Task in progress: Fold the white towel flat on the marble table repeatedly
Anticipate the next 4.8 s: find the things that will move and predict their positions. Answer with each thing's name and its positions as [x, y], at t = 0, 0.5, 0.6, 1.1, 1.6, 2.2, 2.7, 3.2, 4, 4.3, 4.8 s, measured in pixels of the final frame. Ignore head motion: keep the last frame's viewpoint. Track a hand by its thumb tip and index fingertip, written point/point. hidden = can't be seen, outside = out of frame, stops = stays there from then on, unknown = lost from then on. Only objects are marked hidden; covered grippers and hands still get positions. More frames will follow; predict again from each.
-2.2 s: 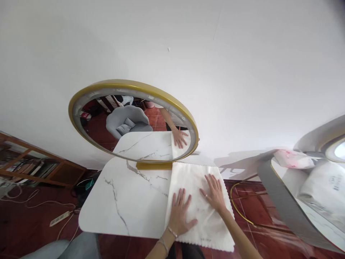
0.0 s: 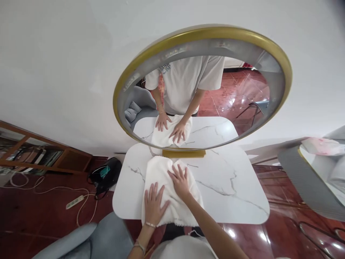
white towel: [170, 191] [190, 188] [194, 188] [174, 192] [172, 195] [173, 193] [147, 178] [147, 166] [146, 176] [148, 169] [145, 197]
left hand: [167, 199]/[164, 186] [186, 177]/[183, 165] [191, 177]/[187, 164] [169, 182]/[165, 171] [181, 204]/[171, 188] [173, 201]/[170, 187] [142, 162]/[141, 158] [143, 151]/[142, 145] [141, 153]/[139, 148] [143, 150]/[142, 145] [140, 184]/[138, 174]
right hand: [175, 179]/[168, 171] [199, 173]/[196, 167] [203, 173]/[201, 166] [176, 179]/[178, 168] [176, 181]/[173, 173] [178, 179]/[177, 170] [151, 166]/[147, 158] [148, 151]/[150, 145] [149, 159]/[149, 151] [152, 150]/[152, 143] [145, 182]/[146, 170]

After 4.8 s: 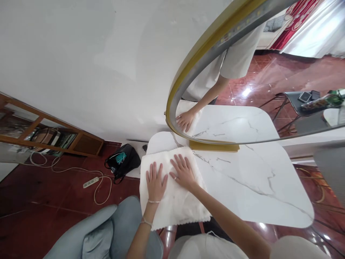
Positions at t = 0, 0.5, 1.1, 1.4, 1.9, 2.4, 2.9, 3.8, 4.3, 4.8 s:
white towel: [172, 188] [168, 186] [201, 185] [194, 190] [189, 188] [189, 189] [202, 162] [195, 113] [208, 116] [232, 87]
left hand: [166, 175]/[162, 164] [162, 188]/[156, 178] [197, 176]/[194, 164] [186, 183]/[185, 172] [165, 165]/[161, 160] [165, 161]/[164, 165] [161, 138]/[160, 140] [176, 114]/[175, 110] [179, 90]/[175, 82] [180, 63]/[181, 43]
right hand: [171, 173]/[171, 160] [168, 178]/[167, 166] [208, 170]/[206, 162] [200, 176]/[197, 167] [214, 173]/[215, 166] [207, 167]/[213, 166] [250, 144]/[248, 142] [210, 126]/[208, 120] [213, 103]/[213, 95] [221, 70]/[211, 61]

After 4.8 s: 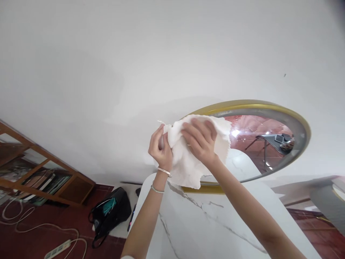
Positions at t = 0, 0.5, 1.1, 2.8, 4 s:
white towel: [191, 147] [200, 143] [248, 136] [243, 162] [274, 141]
left hand: [164, 136]/[164, 129] [177, 129]/[177, 121] [271, 108]/[258, 91] [264, 163]/[271, 161] [281, 131]/[290, 133]
right hand: [185, 138]/[179, 135] [195, 130]/[189, 119] [283, 117]/[281, 109] [259, 164]/[267, 165] [294, 145]/[292, 140]

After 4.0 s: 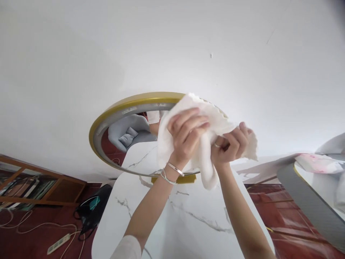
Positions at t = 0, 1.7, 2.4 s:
white towel: [202, 137] [179, 154] [167, 155]
left hand: [199, 128]/[209, 129] [155, 151]/[159, 149] [149, 152]/[145, 150]
right hand: [226, 139]/[222, 134] [186, 153]/[184, 141] [172, 154]/[166, 144]

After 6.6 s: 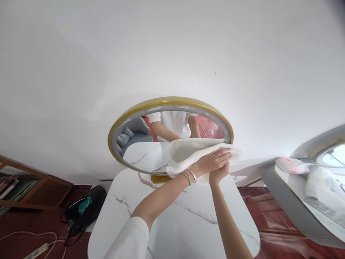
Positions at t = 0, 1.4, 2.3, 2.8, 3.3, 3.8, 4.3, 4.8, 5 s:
white towel: [202, 160] [195, 179] [200, 186] [210, 197] [225, 207] [238, 196] [258, 228] [221, 224] [217, 221]
right hand: [218, 156]/[219, 152] [213, 177]/[211, 175] [228, 182]/[226, 182] [242, 190]/[242, 192] [259, 194]/[259, 195] [291, 187]/[279, 180] [319, 210]/[304, 205] [233, 199]/[229, 190] [224, 198]/[223, 187]

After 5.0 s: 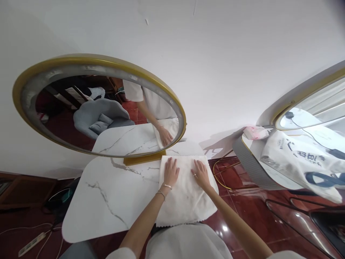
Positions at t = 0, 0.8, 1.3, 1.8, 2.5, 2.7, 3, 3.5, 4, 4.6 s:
white towel: [185, 189] [188, 169] [188, 180] [187, 168] [192, 189] [191, 198] [191, 195] [188, 170] [184, 187] [161, 191]
left hand: [179, 169]/[178, 160] [178, 148]/[178, 144] [179, 160]/[179, 151] [177, 148]/[177, 146] [186, 183]/[192, 175] [186, 202]/[191, 191] [187, 202]/[188, 188] [181, 169]/[184, 161] [178, 188]/[179, 177] [155, 193]/[155, 182]
right hand: [193, 170]/[193, 161] [186, 150]/[184, 143] [187, 162]/[186, 153] [182, 149]/[181, 143] [194, 170]/[194, 160] [196, 184]/[197, 173] [200, 195]/[200, 182] [192, 157]/[194, 149] [187, 171]/[189, 160] [165, 173]/[167, 162]

